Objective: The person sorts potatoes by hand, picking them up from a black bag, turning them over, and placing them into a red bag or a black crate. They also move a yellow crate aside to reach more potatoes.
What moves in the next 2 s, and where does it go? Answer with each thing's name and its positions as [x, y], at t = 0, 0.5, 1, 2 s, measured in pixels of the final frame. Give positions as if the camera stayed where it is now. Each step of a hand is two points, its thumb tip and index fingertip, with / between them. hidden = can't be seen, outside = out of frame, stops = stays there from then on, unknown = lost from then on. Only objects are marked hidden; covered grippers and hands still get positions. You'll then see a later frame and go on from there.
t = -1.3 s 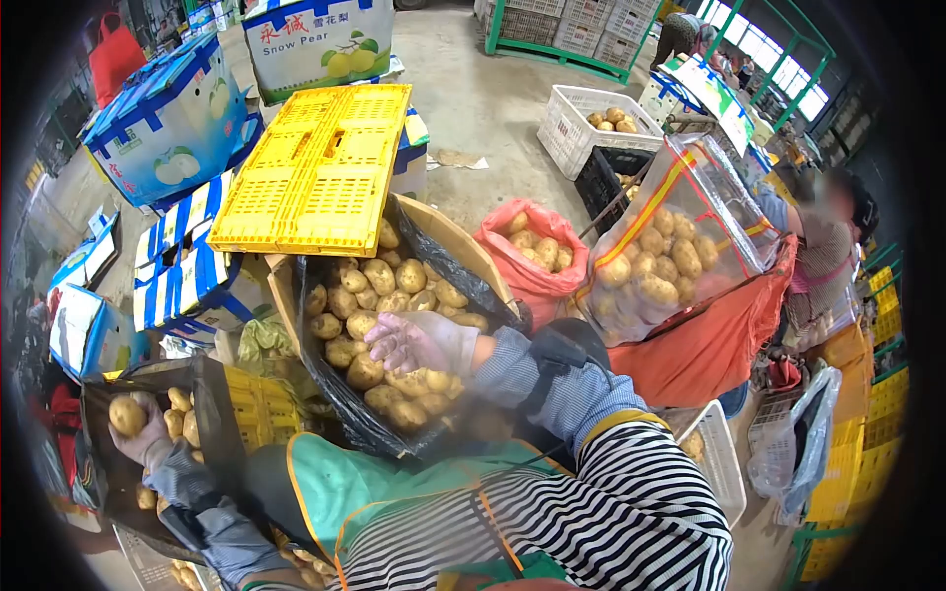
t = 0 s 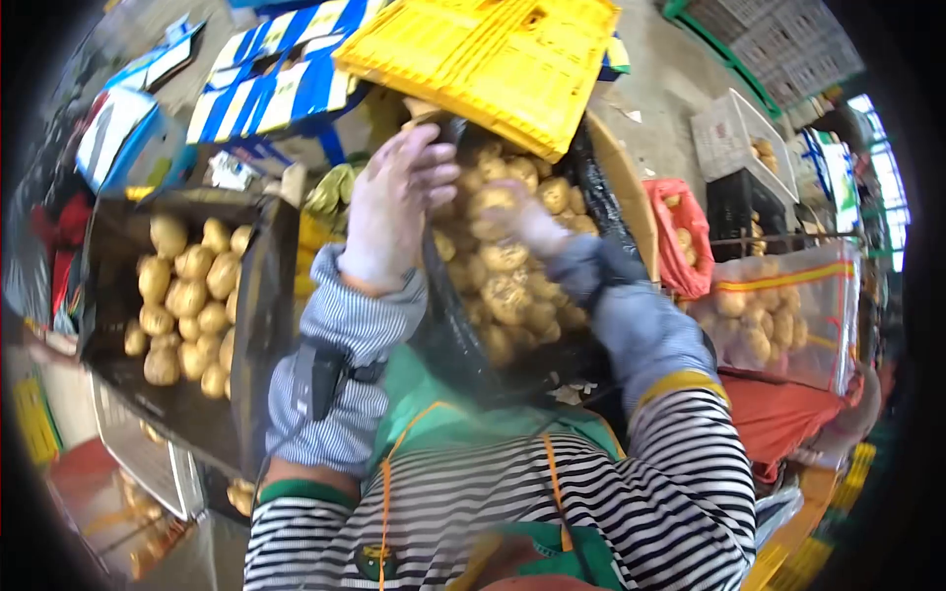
large round speckled potato: [494, 210] [565, 257] [562, 244] [562, 266]
left hand: [401, 143]/[432, 134] [572, 317]/[543, 196] [577, 288]/[544, 175] [574, 270]/[568, 219]
right hand: [482, 214]/[489, 189] [577, 295]/[570, 220] [596, 233]/[572, 196] [595, 251]/[547, 243]

